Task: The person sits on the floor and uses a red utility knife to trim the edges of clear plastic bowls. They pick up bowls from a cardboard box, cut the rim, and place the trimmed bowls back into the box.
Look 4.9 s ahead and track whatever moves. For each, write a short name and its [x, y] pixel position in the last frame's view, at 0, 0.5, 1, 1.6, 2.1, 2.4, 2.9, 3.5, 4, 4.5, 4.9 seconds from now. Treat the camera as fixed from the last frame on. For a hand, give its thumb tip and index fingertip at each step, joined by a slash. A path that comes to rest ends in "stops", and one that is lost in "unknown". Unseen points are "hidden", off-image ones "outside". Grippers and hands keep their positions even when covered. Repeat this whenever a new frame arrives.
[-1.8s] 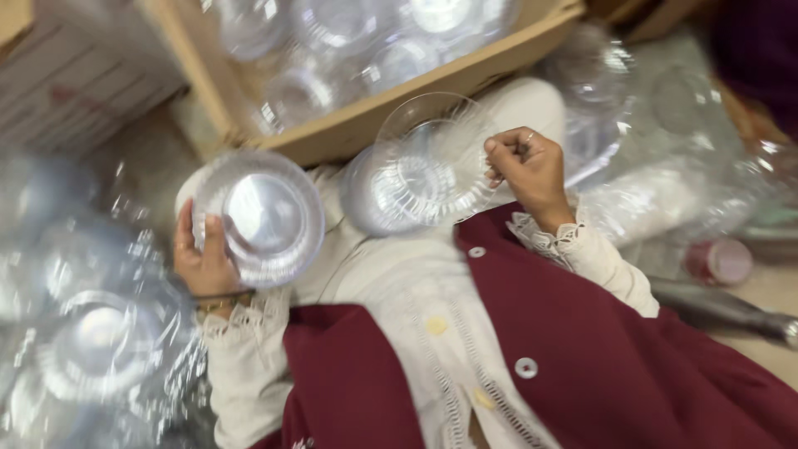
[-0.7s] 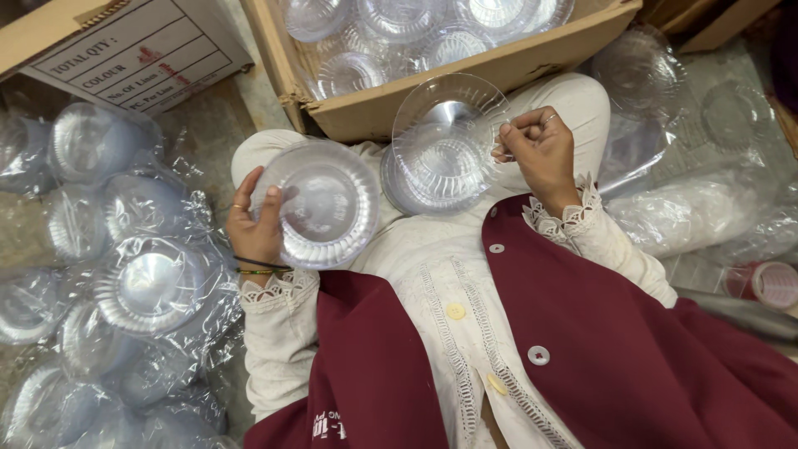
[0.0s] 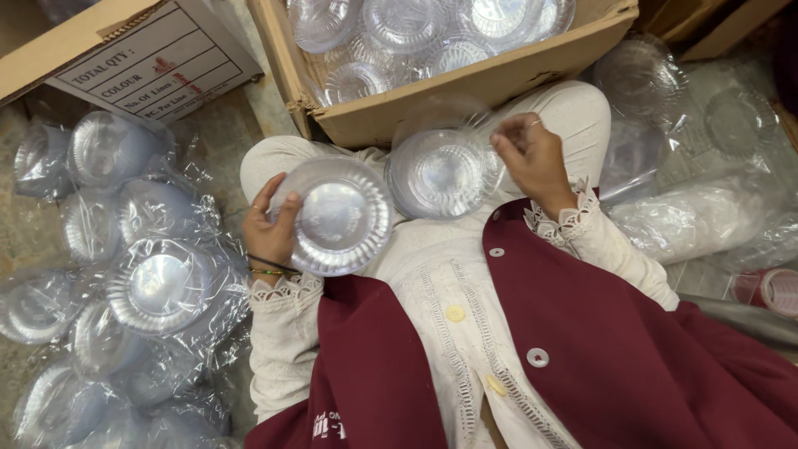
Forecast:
stack of clear plastic bowls: [330, 216] [380, 224] [317, 207] [380, 218] [384, 221] [359, 218] [323, 215] [314, 219] [323, 226] [373, 225] [367, 221]
clear plastic bowl: hidden [405, 192] [464, 131] [465, 170] hidden hidden hidden hidden hidden hidden hidden
clear plastic bowl: hidden hidden hidden [383, 207] [401, 185] [448, 146] [457, 148] [462, 141] [464, 143] [466, 164] hidden
clear plastic bowl: hidden hidden hidden hidden hidden hidden hidden hidden hidden [376, 199] [411, 158]
left hand: [298, 193]/[286, 175] [348, 195]/[343, 174] [279, 198]/[265, 178] [340, 185]/[335, 165] [347, 191]/[343, 169] [319, 199]/[313, 180] [277, 200]/[271, 184] [275, 210]/[267, 194] [283, 216]/[276, 198] [326, 196]/[321, 176] [331, 195]/[326, 176]
right hand: [492, 135]/[500, 125] [453, 158]/[455, 158] [522, 116]/[528, 121] [426, 169]/[431, 161] [450, 152]/[452, 150] [502, 130]/[504, 132] [519, 129]/[519, 135] [523, 130]/[527, 100] [527, 129]/[533, 120] [422, 176]/[423, 157] [461, 146]/[462, 138]

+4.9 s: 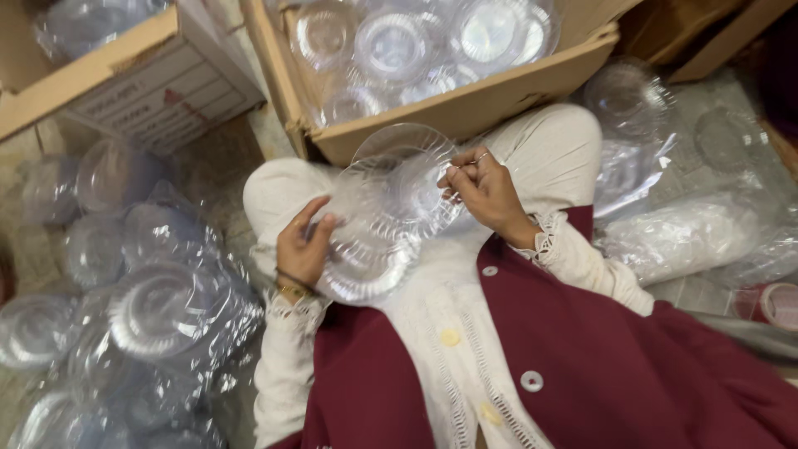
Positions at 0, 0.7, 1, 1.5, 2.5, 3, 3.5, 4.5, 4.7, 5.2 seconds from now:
red utility knife: hidden hidden hidden hidden [678, 148] [479, 199] [485, 240] [395, 193] [384, 195] [369, 198]
stack of clear plastic bowls: [365, 243] [320, 252] [329, 241] [323, 260] stops
clear plastic bowl: [407, 182] [461, 139] [461, 142] [445, 145] [392, 221] [384, 246] [404, 280] [315, 230] [303, 228] [288, 220]
left hand: [330, 219]/[325, 200] [280, 226]/[272, 207] [296, 237]/[277, 206] [297, 245]/[253, 216] [358, 211]/[358, 194] [344, 235]/[348, 218] [365, 269]/[366, 247] [270, 235]/[266, 215] [261, 232]/[255, 214] [251, 232]/[239, 215]
right hand: [455, 170]/[456, 163] [516, 138]/[521, 130] [514, 143]/[519, 134] [489, 153]/[495, 141] [652, 133]/[658, 130] [474, 220]/[459, 195] [491, 308]/[493, 248] [398, 253]/[402, 195] [380, 245]/[390, 197] [362, 246]/[376, 202]

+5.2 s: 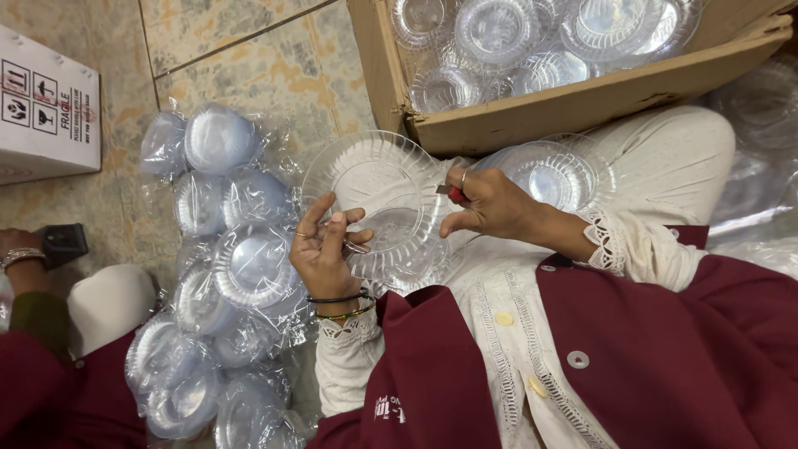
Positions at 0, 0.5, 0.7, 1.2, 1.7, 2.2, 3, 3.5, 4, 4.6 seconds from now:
red utility knife: [455, 193] [459, 195] [458, 200] [457, 213] [462, 211] [526, 216] [540, 254] [539, 185] [637, 158] [493, 168]
stack of clear plastic bowls: [401, 248] [401, 248] [401, 248] [401, 248] [401, 248] [401, 248] [401, 248] [401, 248] [401, 248] [426, 229]
clear plastic bowl: [374, 206] [382, 206] [375, 198] [375, 189] [380, 182] [448, 277] [454, 279] [467, 221] [541, 165] [557, 183]
left hand: [340, 214]/[330, 196] [349, 219]/[338, 202] [346, 218]/[334, 201] [346, 213]/[331, 196] [356, 203]/[342, 186] [421, 242]/[435, 229] [424, 243]/[436, 225] [416, 194]/[415, 158] [344, 213]/[326, 199] [389, 206]/[378, 189]
right hand: [442, 241]/[461, 198] [445, 241]/[468, 202] [444, 235]/[464, 202] [445, 238]/[461, 213] [450, 236]/[471, 217] [544, 271]/[539, 223] [554, 286]/[549, 252] [512, 192]/[511, 191] [598, 157]/[600, 141] [479, 189]/[493, 179]

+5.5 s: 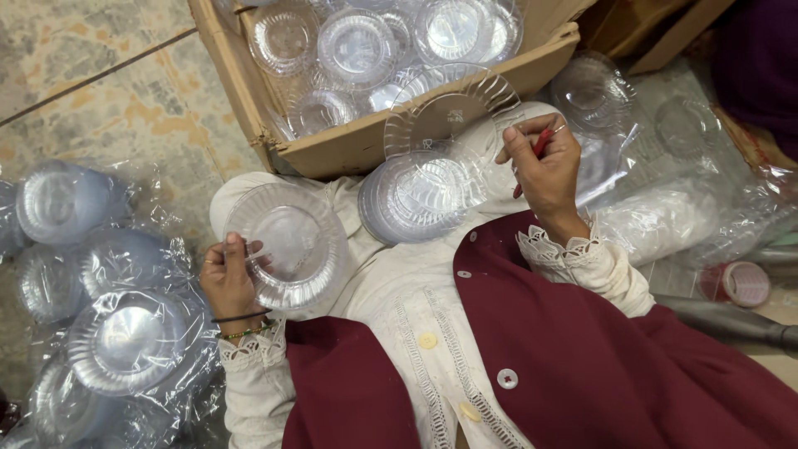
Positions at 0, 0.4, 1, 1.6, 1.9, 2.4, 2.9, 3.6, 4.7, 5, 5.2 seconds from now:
red utility knife: [539, 147] [491, 138] [440, 185] [512, 146] [438, 182] [445, 184] [422, 208] [418, 209] [400, 225] [430, 189] [449, 178]
stack of clear plastic bowls: [283, 247] [305, 249] [355, 257] [306, 257] [311, 256] [327, 254] stops
clear plastic bowl: [453, 135] [434, 173] [431, 191] hidden hidden hidden hidden hidden hidden hidden hidden
clear plastic bowl: hidden hidden [376, 231] [421, 157] [344, 190] [329, 198] [328, 196] [324, 190] [312, 177] [351, 189] [374, 194]
left hand: [232, 236]/[240, 244] [252, 232]/[255, 225] [312, 238]/[310, 223] [265, 259]/[239, 245] [307, 223]/[298, 196] [277, 237]/[278, 209] [278, 242]/[278, 211] [273, 238]/[278, 210] [274, 233]/[267, 204] [296, 226]/[281, 196] [301, 224]/[288, 192]
right hand: [510, 130]/[520, 133] [461, 140]/[480, 131] [422, 190]/[425, 191] [484, 134]/[489, 134] [417, 175]/[424, 173] [424, 185]/[422, 185] [406, 243]/[420, 208] [409, 245]/[422, 214] [392, 248]/[409, 231] [412, 192]/[406, 179] [419, 178]/[411, 166]

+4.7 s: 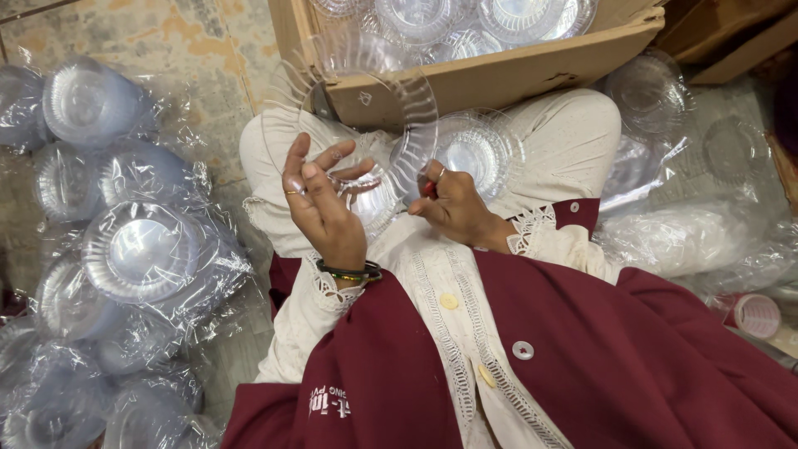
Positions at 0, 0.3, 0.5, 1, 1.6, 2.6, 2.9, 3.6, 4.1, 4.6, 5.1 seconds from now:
red utility knife: [428, 188] [467, 156] [489, 149] [495, 157] [517, 129] [525, 102] [520, 113] [777, 142] [476, 125] [570, 70] [570, 85]
stack of clear plastic bowls: [365, 196] [365, 196] [365, 196] [365, 196] [350, 194] [346, 203] [363, 203] [299, 174] [299, 175] [318, 158] [276, 168]
clear plastic bowl: [350, 121] [386, 142] [408, 151] [417, 180] [468, 158] hidden hidden [474, 159] [459, 166] [474, 56] [468, 91]
clear plastic bowl: hidden hidden hidden hidden hidden [410, 116] [414, 126] [705, 106] [654, 93] stops
left hand: [307, 168]/[303, 138] [328, 166]/[316, 134] [333, 165]/[325, 132] [350, 157]/[351, 129] [327, 180]/[308, 173] [298, 182]/[292, 159] [328, 186]/[327, 166] [252, 163]/[251, 153] [248, 164]/[249, 158] [261, 147]/[262, 140] [212, 161]/[212, 155]
right hand: [417, 209]/[434, 197] [449, 156]/[444, 142] [458, 143]/[452, 129] [464, 158]/[454, 142] [492, 131]/[499, 132] [494, 85]/[499, 89] [489, 104]/[493, 106] [748, 126]/[769, 132] [463, 143]/[480, 136] [537, 54]/[542, 62] [530, 72]/[535, 73]

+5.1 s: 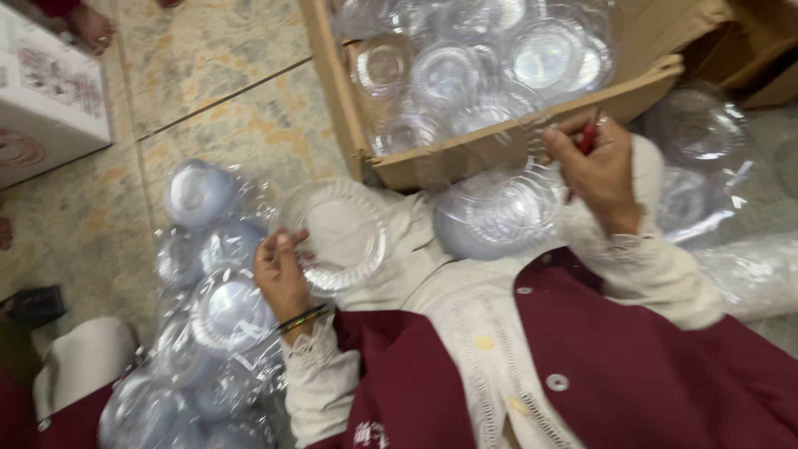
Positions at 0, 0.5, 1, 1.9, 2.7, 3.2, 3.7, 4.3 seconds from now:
red utility knife: [586, 141] [455, 124] [466, 160] [496, 118] [510, 101] [520, 102] [531, 117] [563, 166]
stack of clear plastic bowls: [333, 237] [369, 225] [364, 234] hidden hidden hidden hidden hidden
clear plastic bowl: [489, 160] [377, 187] [387, 208] [403, 138] [408, 118] [416, 122] [424, 138] [461, 184]
left hand: [284, 235]/[284, 229] [308, 203]/[316, 194] [307, 230]/[317, 224] [38, 265]/[25, 253] unknown
right hand: [546, 135]/[552, 134] [425, 139]/[430, 138] [440, 163]/[443, 161] [465, 120]/[468, 123] [474, 103]/[479, 103] [482, 101]/[488, 97] [493, 117]/[500, 113] [525, 159]/[532, 154]

